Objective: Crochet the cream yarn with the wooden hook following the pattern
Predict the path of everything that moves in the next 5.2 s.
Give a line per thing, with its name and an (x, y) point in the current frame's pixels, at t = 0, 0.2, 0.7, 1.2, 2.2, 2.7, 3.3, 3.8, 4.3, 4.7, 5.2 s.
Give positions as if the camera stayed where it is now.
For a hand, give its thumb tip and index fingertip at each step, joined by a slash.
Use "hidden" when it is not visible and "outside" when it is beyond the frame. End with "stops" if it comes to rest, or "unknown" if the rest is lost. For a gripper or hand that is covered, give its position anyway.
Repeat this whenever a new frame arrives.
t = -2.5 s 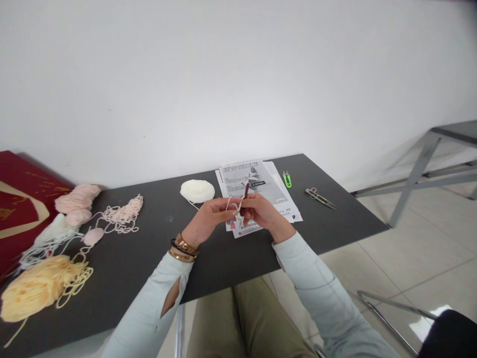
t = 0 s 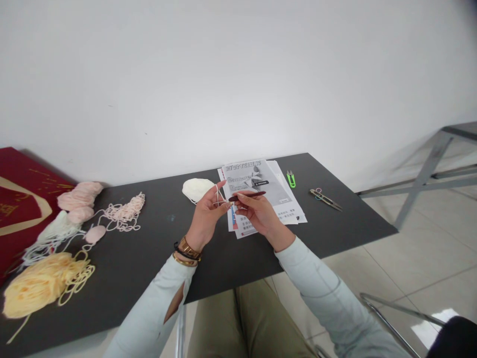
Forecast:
dark wooden crochet hook: (244, 196) (244, 196) (243, 196) (246, 194) (253, 190) (257, 189) (260, 189) stops
right hand: (239, 196)/(235, 194) (240, 194)/(239, 193) (241, 191)/(238, 194) (243, 190)/(241, 192) (250, 187)/(252, 192) (252, 187)/(253, 191) (255, 185)/(255, 190) (255, 185)/(256, 190) (254, 189)/(254, 193) stops

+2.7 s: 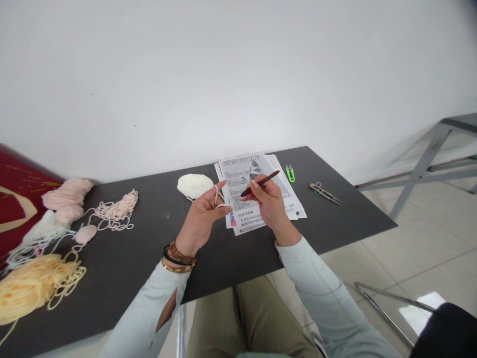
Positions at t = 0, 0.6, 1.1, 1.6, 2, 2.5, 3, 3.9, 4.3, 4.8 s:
cream yarn working strand: (221, 203) (221, 202) (222, 202) (221, 200) (221, 199) (221, 200) (220, 199) (214, 196) stops
left hand: (233, 208)/(227, 181) (232, 207)/(226, 181) (233, 208)/(229, 182) (232, 207)/(228, 182) (231, 205)/(224, 179) (231, 205)/(224, 179) (231, 205)/(224, 180) (227, 199)/(200, 170) (228, 199)/(198, 171) (226, 198)/(195, 170)

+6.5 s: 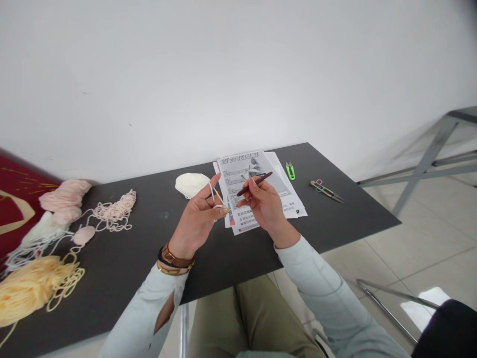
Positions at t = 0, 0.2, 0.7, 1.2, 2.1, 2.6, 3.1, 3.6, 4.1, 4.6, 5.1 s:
dark wooden crochet hook: (252, 185) (253, 185) (254, 184) (256, 183) (258, 187) (250, 202) (240, 211) (235, 215) (242, 209) (249, 203) (249, 198)
cream yarn working strand: (219, 202) (220, 202) (220, 202) (219, 201) (218, 199) (216, 198) (211, 197) (209, 192) (209, 191) (209, 192) (213, 193)
left hand: (229, 209)/(221, 175) (229, 210)/(222, 175) (229, 211)/(221, 177) (230, 209)/(218, 173) (230, 206)/(217, 173) (227, 203)/(210, 175) (219, 200)/(199, 176) (221, 197)/(197, 171) (215, 193)/(201, 167) (213, 191)/(206, 170) (222, 198)/(207, 172)
right hand: (249, 181)/(249, 187) (250, 180)/(249, 186) (251, 181)/(251, 186) (251, 179)/(251, 186) (251, 185)/(250, 189) (240, 203)/(237, 204) (231, 211)/(225, 211) (230, 216)/(218, 211) (236, 210)/(228, 205) (239, 202)/(236, 199) (239, 198)/(239, 194)

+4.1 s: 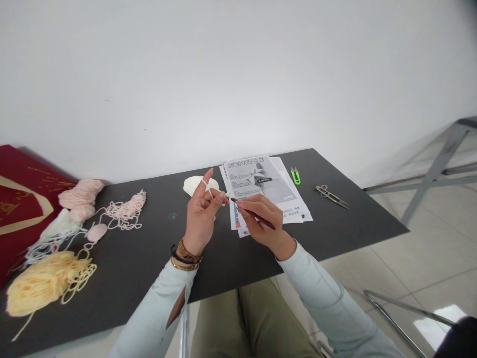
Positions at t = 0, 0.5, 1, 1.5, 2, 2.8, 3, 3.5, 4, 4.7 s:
dark wooden crochet hook: (249, 211) (256, 206) (256, 201) (241, 213) (246, 211) (256, 199) (259, 195) (263, 195) (253, 209) (241, 218)
left hand: (224, 195)/(210, 170) (222, 194)/(215, 173) (230, 200)/(216, 175) (225, 197)/(200, 176) (228, 198)/(205, 172) (228, 197)/(202, 171) (229, 197)/(205, 172) (231, 202)/(215, 173) (209, 191)/(218, 178) (226, 197)/(222, 179)
right hand: (243, 212)/(236, 207) (246, 205)/(244, 201) (246, 201)/(246, 197) (236, 215)/(227, 208) (239, 212)/(231, 205) (247, 200)/(244, 195) (252, 194)/(249, 191) (255, 195)/(252, 194) (245, 210)/(239, 208) (237, 219)/(229, 220)

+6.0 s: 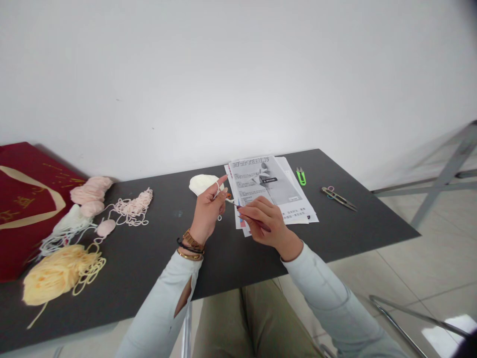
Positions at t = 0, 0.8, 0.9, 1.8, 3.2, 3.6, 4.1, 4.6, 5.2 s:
dark wooden crochet hook: (250, 217) (263, 206) (267, 198) (261, 193) (253, 214) (258, 199) (257, 204) (259, 199) (259, 197)
left hand: (230, 190)/(228, 176) (237, 197)/(217, 169) (238, 197)/(213, 169) (231, 203)/(215, 177) (233, 194)/(202, 174) (234, 197)/(200, 171) (235, 200)/(215, 178) (242, 204)/(213, 168) (238, 201)/(209, 168)
right hand: (245, 217)/(237, 216) (255, 207)/(251, 202) (259, 197)/(256, 193) (259, 186)/(255, 191) (248, 215)/(241, 207) (252, 199)/(250, 195) (250, 207)/(247, 202) (252, 199)/(250, 195) (255, 195)/(250, 192)

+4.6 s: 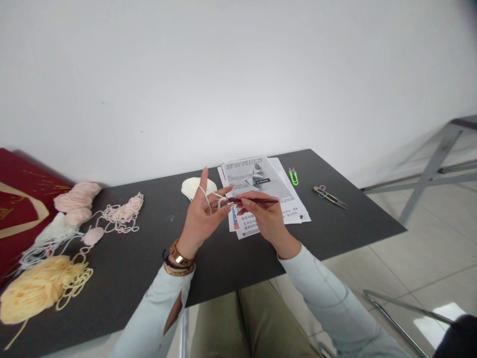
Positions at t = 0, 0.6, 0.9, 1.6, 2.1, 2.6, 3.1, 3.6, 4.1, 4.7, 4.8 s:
left hand: (233, 206)/(204, 170) (229, 203)/(199, 170) (227, 203)/(203, 171) (229, 203)/(213, 176) (228, 199)/(204, 174) (228, 201)/(203, 172) (225, 204)/(221, 180) (225, 203)/(216, 174) (222, 203)/(218, 178) stops
right hand: (243, 201)/(241, 196) (245, 197)/(241, 193) (247, 194)/(242, 193) (247, 191)/(247, 195) (248, 193)/(248, 194) (249, 193)/(246, 192) (250, 192)/(248, 196) (249, 188)/(246, 193) (248, 192)/(245, 193) stops

